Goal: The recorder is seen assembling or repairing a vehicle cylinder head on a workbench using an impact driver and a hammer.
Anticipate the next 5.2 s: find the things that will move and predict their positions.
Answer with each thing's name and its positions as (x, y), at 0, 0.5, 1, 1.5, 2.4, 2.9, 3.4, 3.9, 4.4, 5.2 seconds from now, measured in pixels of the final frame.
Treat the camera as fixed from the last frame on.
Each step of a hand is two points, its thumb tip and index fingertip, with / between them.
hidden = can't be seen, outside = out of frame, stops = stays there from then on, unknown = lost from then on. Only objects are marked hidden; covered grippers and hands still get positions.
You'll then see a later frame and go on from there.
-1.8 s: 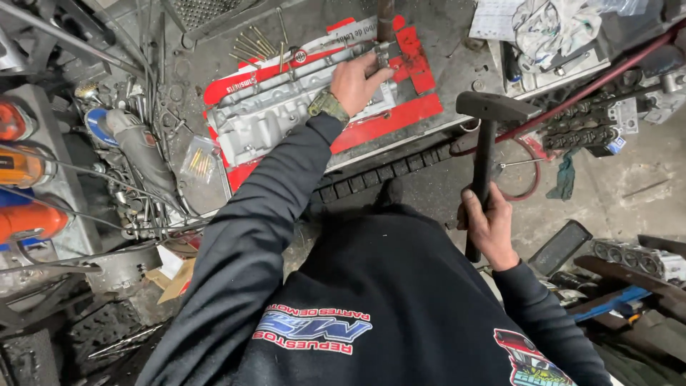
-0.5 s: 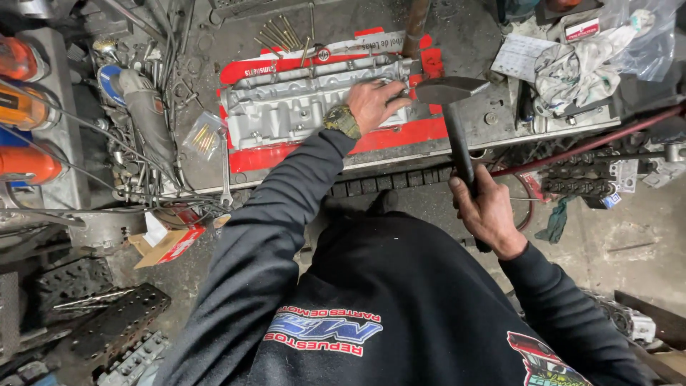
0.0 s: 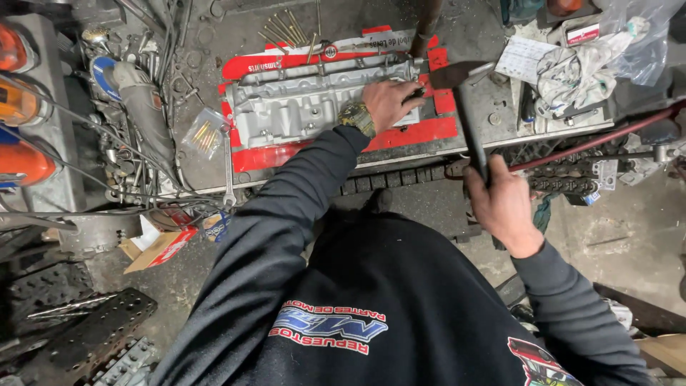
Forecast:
steel cross-peen hammer: (467, 120) (483, 118) (462, 202) (479, 177) (489, 183) (478, 191) (469, 193) (463, 193) (461, 192) (451, 156)
small steel punch: (415, 94) (417, 93) (396, 52) (399, 106) (409, 108) (417, 106) (416, 91) (416, 90) (417, 94) (412, 103)
left hand: (424, 101)/(417, 88) (421, 97)/(417, 88) (409, 61)/(402, 68) (406, 115)/(403, 111) (415, 118)/(410, 102) (421, 115)/(417, 101) (419, 100)/(405, 98) (419, 100)/(414, 89) (422, 106)/(417, 90) (417, 113)/(415, 99)
right hand: (473, 176)/(485, 177) (498, 176)/(516, 170) (457, 246)/(460, 253) (466, 217)/(470, 228) (478, 226)/(476, 228) (469, 234)/(469, 239) (463, 237)/(471, 246) (461, 237)/(470, 245) (457, 237)/(466, 246) (446, 204)/(452, 211)

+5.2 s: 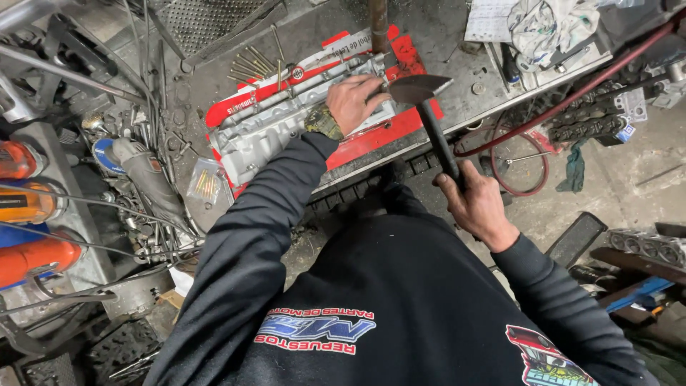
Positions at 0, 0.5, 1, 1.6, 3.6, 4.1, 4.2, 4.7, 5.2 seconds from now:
steel cross-peen hammer: (433, 129) (603, 136) (448, 111) (478, 149) (489, 140) (481, 145) (478, 144) (490, 114) (426, 133)
small steel punch: (381, 89) (379, 88) (377, 90) (294, 84) hidden hidden hidden hidden hidden
small steel punch: hidden hidden hidden hidden hidden hidden hidden (392, 100) (394, 164)
left hand: (389, 97)/(382, 84) (389, 97)/(381, 83) (389, 94)/(380, 81) (302, 91)/(300, 91) unknown
right hand: (442, 177)/(452, 182) (510, 145)/(506, 136) (455, 174)/(457, 170) (477, 179)/(483, 180) (482, 174)/(482, 181) (471, 178)/(475, 187) (467, 178)/(473, 187) (446, 155)/(454, 135) (405, 168)/(412, 167)

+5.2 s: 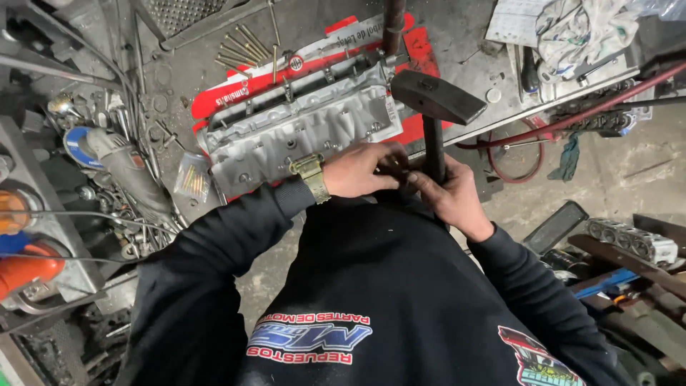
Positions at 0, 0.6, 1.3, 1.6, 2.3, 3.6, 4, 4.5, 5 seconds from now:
steel cross-peen hammer: (434, 139) (451, 176) (420, 179) (417, 176) (556, 226) (384, 90) (379, 98) (377, 103) (385, 105)
small steel punch: (397, 172) (387, 62) (390, 68) (393, 73) (393, 86) hidden hidden hidden hidden
left hand: (398, 185)/(404, 165) (384, 68)/(390, 66) (384, 74)/(381, 71) (384, 78)/(392, 70) (385, 88)/(397, 78) outside outside outside outside
right hand: (409, 176)/(416, 175) (418, 198)/(421, 189) (400, 205)/(399, 211) (397, 204)/(396, 209) (564, 260)/(548, 253) (365, 111)/(366, 131) (356, 119)/(360, 144) (357, 123)/(361, 146) (364, 127)/(366, 145)

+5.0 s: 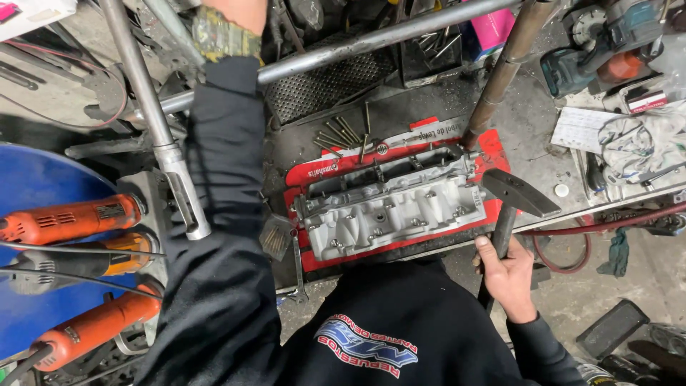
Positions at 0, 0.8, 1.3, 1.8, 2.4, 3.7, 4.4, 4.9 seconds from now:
steel cross-peen hammer: (505, 223) (575, 226) (570, 216) (547, 291) (517, 292) (528, 285) (513, 280) (528, 283)
small steel punch: hidden (524, 256) (519, 229) (508, 193) (501, 190) (497, 200) (496, 201) (435, 106)
left hand: (357, 19)/outside (530, 269)/(555, 254) (514, 237)/(524, 221) (498, 195)/(510, 190) (491, 193)/(504, 189) (490, 204)/(505, 201) (489, 204)/(507, 202) (443, 114)/(448, 101)
right hand: (481, 239)/(481, 255) (563, 240)/(535, 239) (540, 227)/(540, 232) (521, 292)/(521, 286) (496, 296)/(494, 294) (508, 294)/(503, 308) (491, 285)/(500, 310) (511, 294)/(507, 299)

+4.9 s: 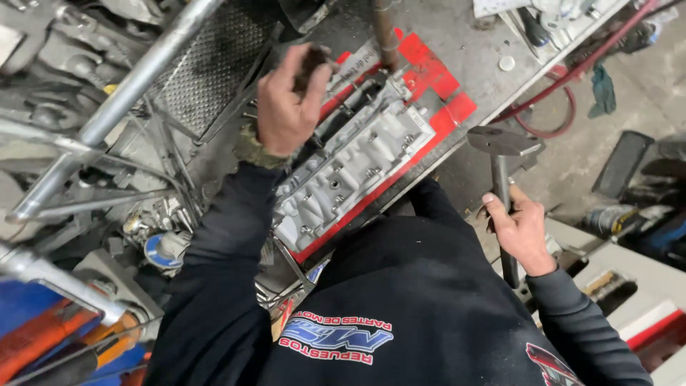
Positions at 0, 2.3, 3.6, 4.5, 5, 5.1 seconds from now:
steel cross-peen hammer: (501, 182) (495, 134) (476, 175) (457, 209) (496, 202) (603, 235)
small steel punch: hidden hidden (387, 124) (408, 121) (405, 124) (406, 129)
left hand: (326, 66)/(323, 49) (286, 110)/(286, 89) (381, 138)/(394, 132) (398, 125)/(402, 119) (397, 130)/(398, 123) (396, 132)/(400, 124)
right hand: (490, 199)/(489, 206) (472, 162)/(475, 160) (446, 198)/(452, 190) (437, 230)/(442, 226) (472, 233)/(472, 223) (530, 258)/(518, 238)

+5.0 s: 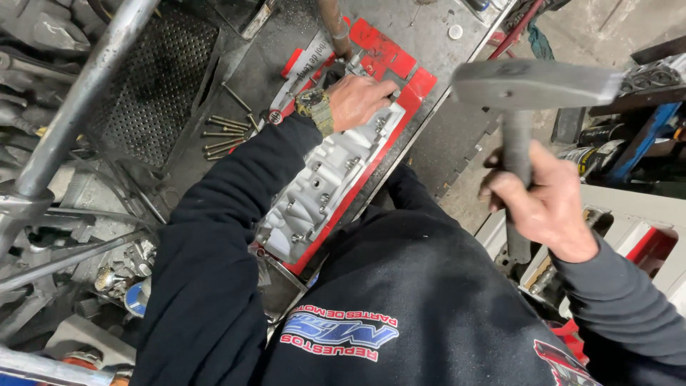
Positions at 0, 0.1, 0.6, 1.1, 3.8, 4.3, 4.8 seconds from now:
steel cross-peen hammer: (517, 142) (636, 142) (465, 140) (475, 145) (449, 93) (448, 96) (461, 97)
small steel punch: (393, 94) (396, 99) (395, 98) (359, 73) hidden hidden hidden
left hand: (386, 103)/(387, 95) (386, 104)/(389, 95) (389, 108)/(389, 99) (356, 86)/(362, 74) unknown
right hand: (500, 178)/(497, 169) (565, 186)/(550, 169) (462, 167)/(476, 173) (472, 164)/(482, 177) (452, 112)/(453, 124) (453, 115)/(455, 130) (437, 139)/(447, 119)

